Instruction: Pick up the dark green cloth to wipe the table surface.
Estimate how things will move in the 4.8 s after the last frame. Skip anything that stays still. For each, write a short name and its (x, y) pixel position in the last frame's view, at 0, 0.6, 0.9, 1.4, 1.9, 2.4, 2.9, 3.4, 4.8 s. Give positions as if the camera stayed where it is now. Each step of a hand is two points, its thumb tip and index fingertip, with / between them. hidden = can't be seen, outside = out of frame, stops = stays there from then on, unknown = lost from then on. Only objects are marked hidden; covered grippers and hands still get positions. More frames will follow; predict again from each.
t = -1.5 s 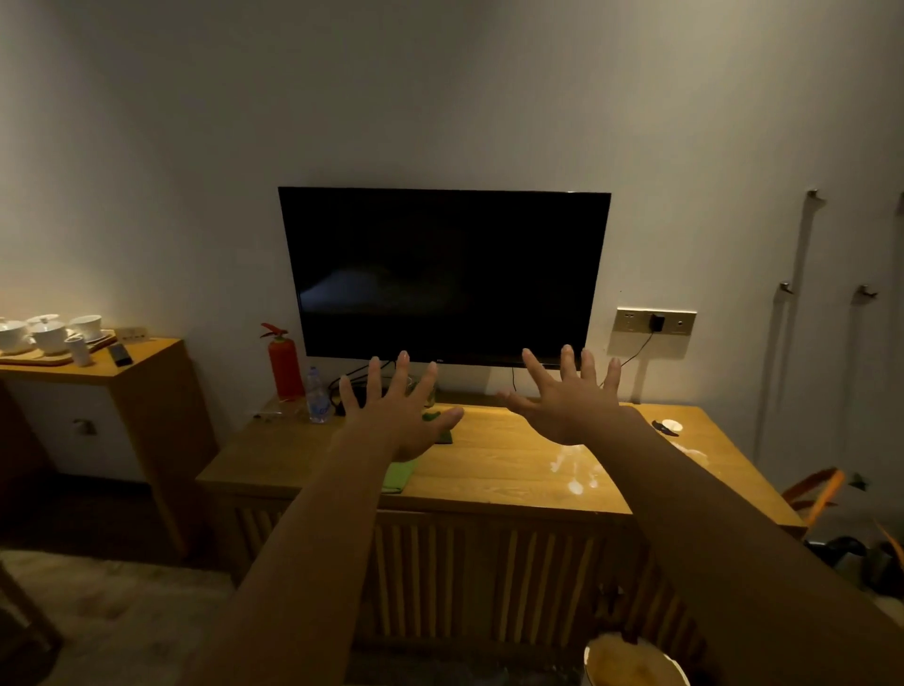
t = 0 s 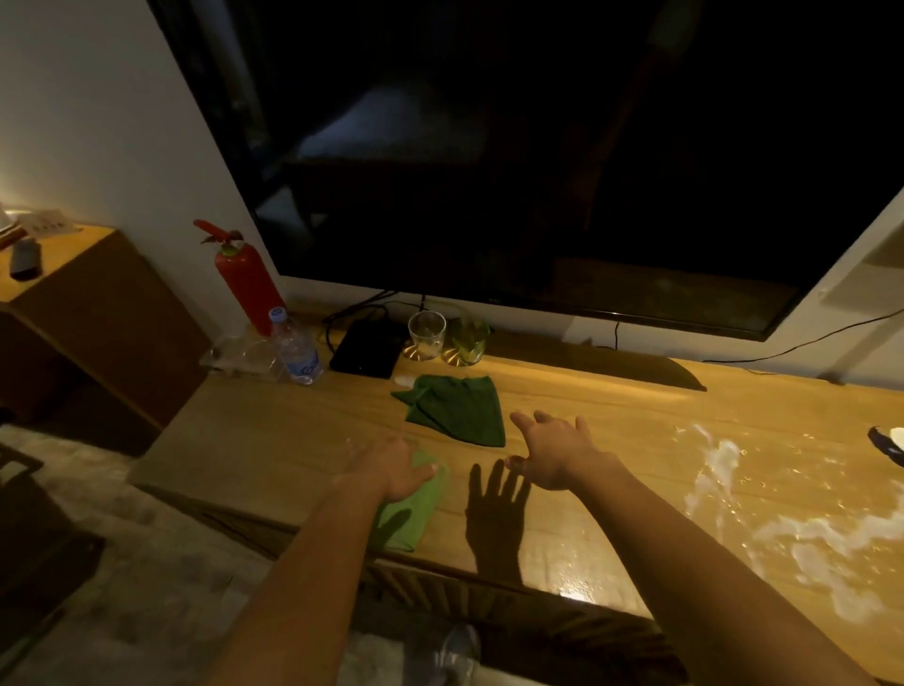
dark green cloth: (458, 407) (454, 399) (454, 404) (458, 397) (550, 393) (689, 542) (675, 422) (616, 377) (669, 497)
left hand: (435, 462)/(412, 439) (423, 429)/(433, 409) (415, 428)/(427, 415) (419, 409)/(422, 401) (509, 384)/(510, 384) (663, 536)/(682, 515) (647, 398)/(650, 396) (595, 388)/(607, 368) (659, 539)/(651, 508)
right hand: (506, 457)/(510, 408) (483, 441)/(479, 423) (491, 437)/(483, 424) (502, 422)/(499, 407) (616, 380)/(604, 375) (771, 544)/(783, 521) (737, 418)/(734, 419) (660, 390)/(643, 370) (739, 517)/(715, 493)

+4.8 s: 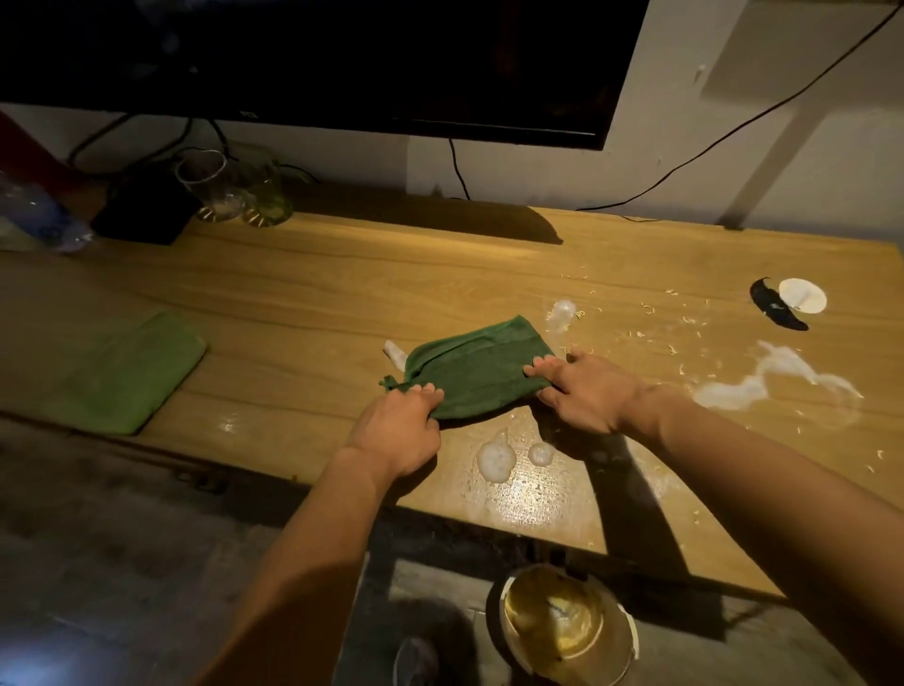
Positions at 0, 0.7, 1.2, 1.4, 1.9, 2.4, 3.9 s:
dark green cloth: (476, 371) (526, 473) (591, 553) (601, 590) (595, 619) (633, 641) (570, 242)
left hand: (430, 417)/(440, 383) (483, 523)/(485, 472) (536, 619)/(544, 554) (540, 631)/(551, 570) (546, 613)/(555, 584) (556, 620)/(576, 632) (531, 251)/(545, 237)
right hand: (536, 388)/(526, 363) (606, 512)/(584, 465) (672, 630)/(647, 555) (671, 673)/(648, 594) (649, 650)/(633, 617) (713, 674)/(698, 674) (614, 255)/(607, 244)

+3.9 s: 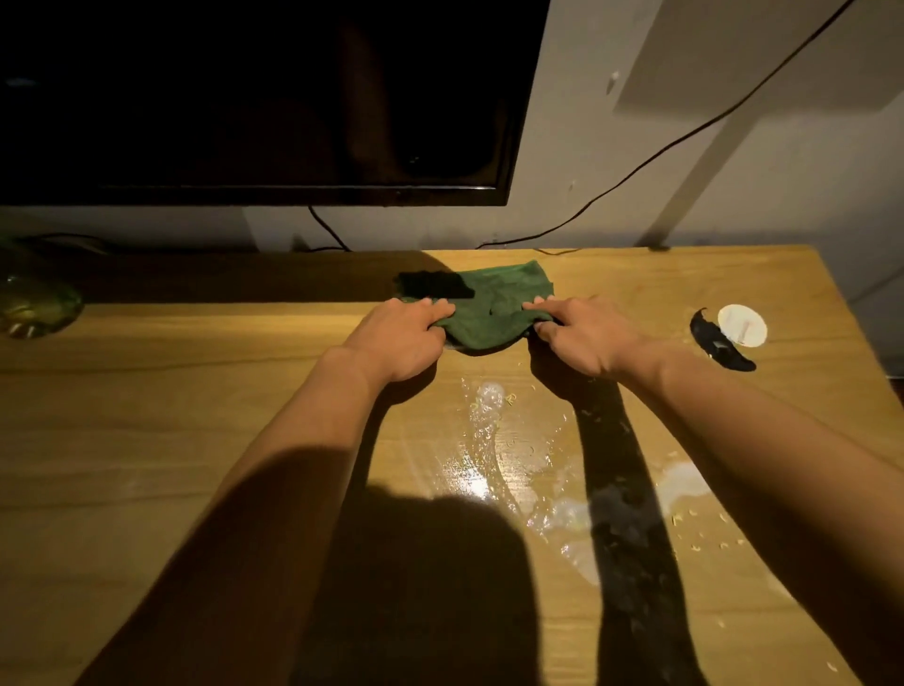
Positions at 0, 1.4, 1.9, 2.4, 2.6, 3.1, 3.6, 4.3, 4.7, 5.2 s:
dark green cloth: (483, 303) (572, 536) (621, 625) outside outside outside outside (787, 605) (736, 288) (620, 263)
left hand: (437, 323)/(451, 297) (523, 584)/(533, 534) outside/(569, 611) outside outside outside outside (638, 575)/(682, 573) (636, 259)/(660, 251) (575, 277)/(576, 267)
right hand: (539, 316)/(527, 296) (662, 552)/(632, 520) (717, 661)/(667, 600) outside outside outside outside outside (830, 256)/(833, 282) (679, 259)/(650, 243)

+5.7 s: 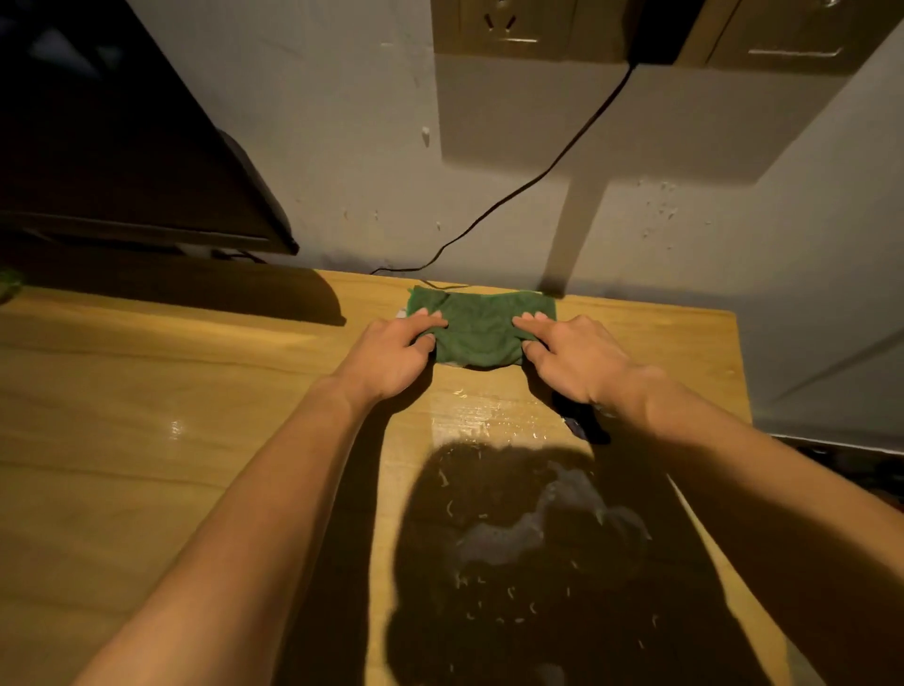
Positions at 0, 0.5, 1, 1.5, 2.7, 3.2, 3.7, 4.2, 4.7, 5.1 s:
dark green cloth: (480, 325) (471, 374) (456, 404) (441, 448) outside outside outside outside outside outside
left hand: (426, 336)/(445, 317) (418, 374)/(439, 357) (402, 400)/(425, 381) (383, 447)/(410, 424) outside/(361, 661) outside outside outside outside outside
right hand: (527, 339)/(517, 313) (518, 399)/(514, 369) (500, 433)/(503, 397) (488, 480)/(491, 444) outside/(451, 682) outside outside outside outside outside

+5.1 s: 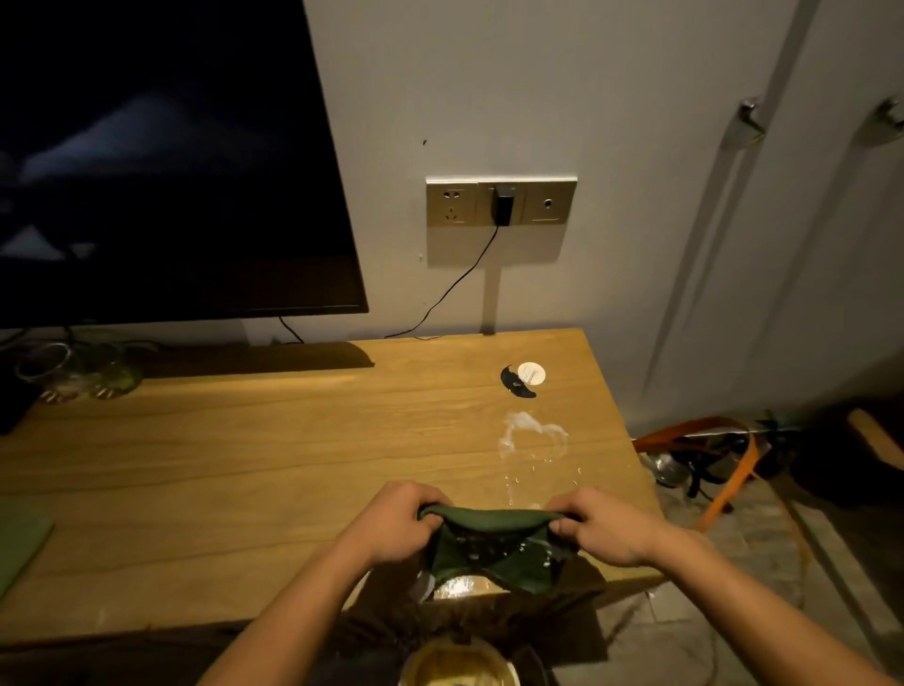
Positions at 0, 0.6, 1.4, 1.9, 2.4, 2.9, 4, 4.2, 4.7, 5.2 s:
dark green cloth: (494, 545) (496, 328) (486, 346) (488, 381) (490, 423) (490, 465) (486, 586) (482, 608) (473, 667) (475, 642)
left hand: (437, 517)/(455, 513) (460, 334)/(463, 326) (467, 360)/(473, 342) (466, 397)/(473, 377) (463, 441)/(474, 418) (460, 489)/(473, 460) (453, 631)/(465, 584) (449, 668)/(463, 617) (434, 646)/(450, 615) (427, 624)/(450, 617)
right hand: (552, 525)/(547, 539) (530, 317)/(524, 324) (515, 355)/(503, 340) (519, 395)/(509, 376) (520, 440)/(514, 418) (523, 483)/(515, 457) (526, 621)/(514, 578) (523, 646)/(509, 601) (499, 655)/(486, 628) (513, 628)/(495, 616)

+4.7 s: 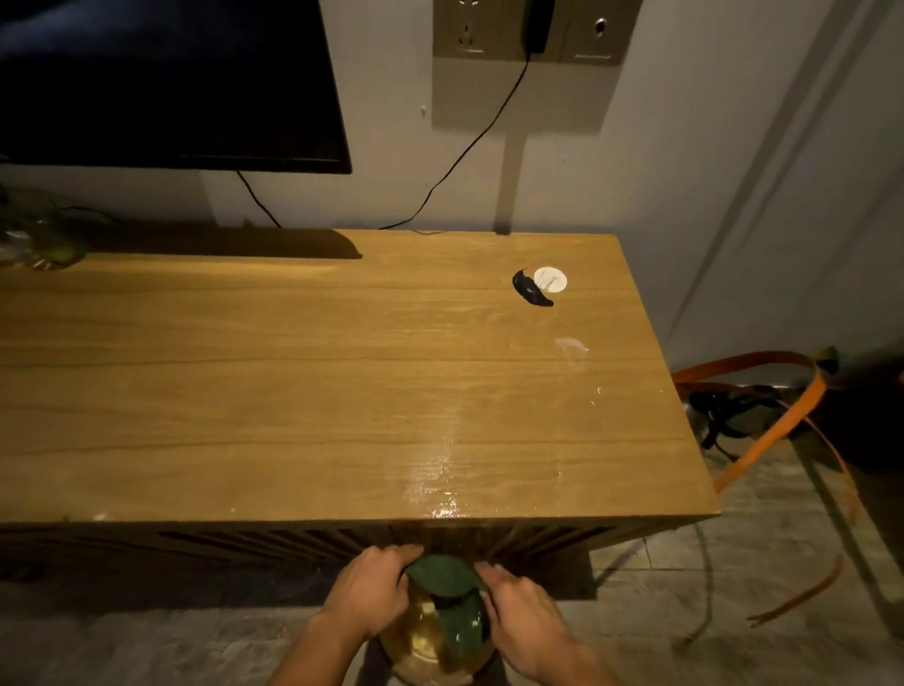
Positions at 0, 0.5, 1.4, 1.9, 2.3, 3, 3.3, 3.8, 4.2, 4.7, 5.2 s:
dark green cloth: (451, 595) (453, 569) (583, 291) (559, 251) (561, 254) (556, 233) (556, 250) (563, 286) (563, 313) (560, 357) (536, 460)
left hand: (407, 569)/(428, 538) (395, 544)/(426, 538) (526, 279)/(546, 286) (519, 225)/(538, 225) (528, 271)/(537, 249) (534, 238)/(538, 221) (542, 256)/(539, 238) (547, 298)/(546, 275) (541, 329)/(549, 306) (526, 378)/(546, 349) (492, 493)/(522, 450)
right hand: (482, 586)/(470, 556) (501, 558)/(481, 543) (636, 269)/(638, 283) (595, 214)/(577, 220) (593, 257)/(584, 259) (575, 241)/(569, 218) (577, 260)/(571, 236) (587, 308)/(580, 281) (591, 334)/(583, 304) (606, 386)/(583, 346) (594, 504)/(563, 449)

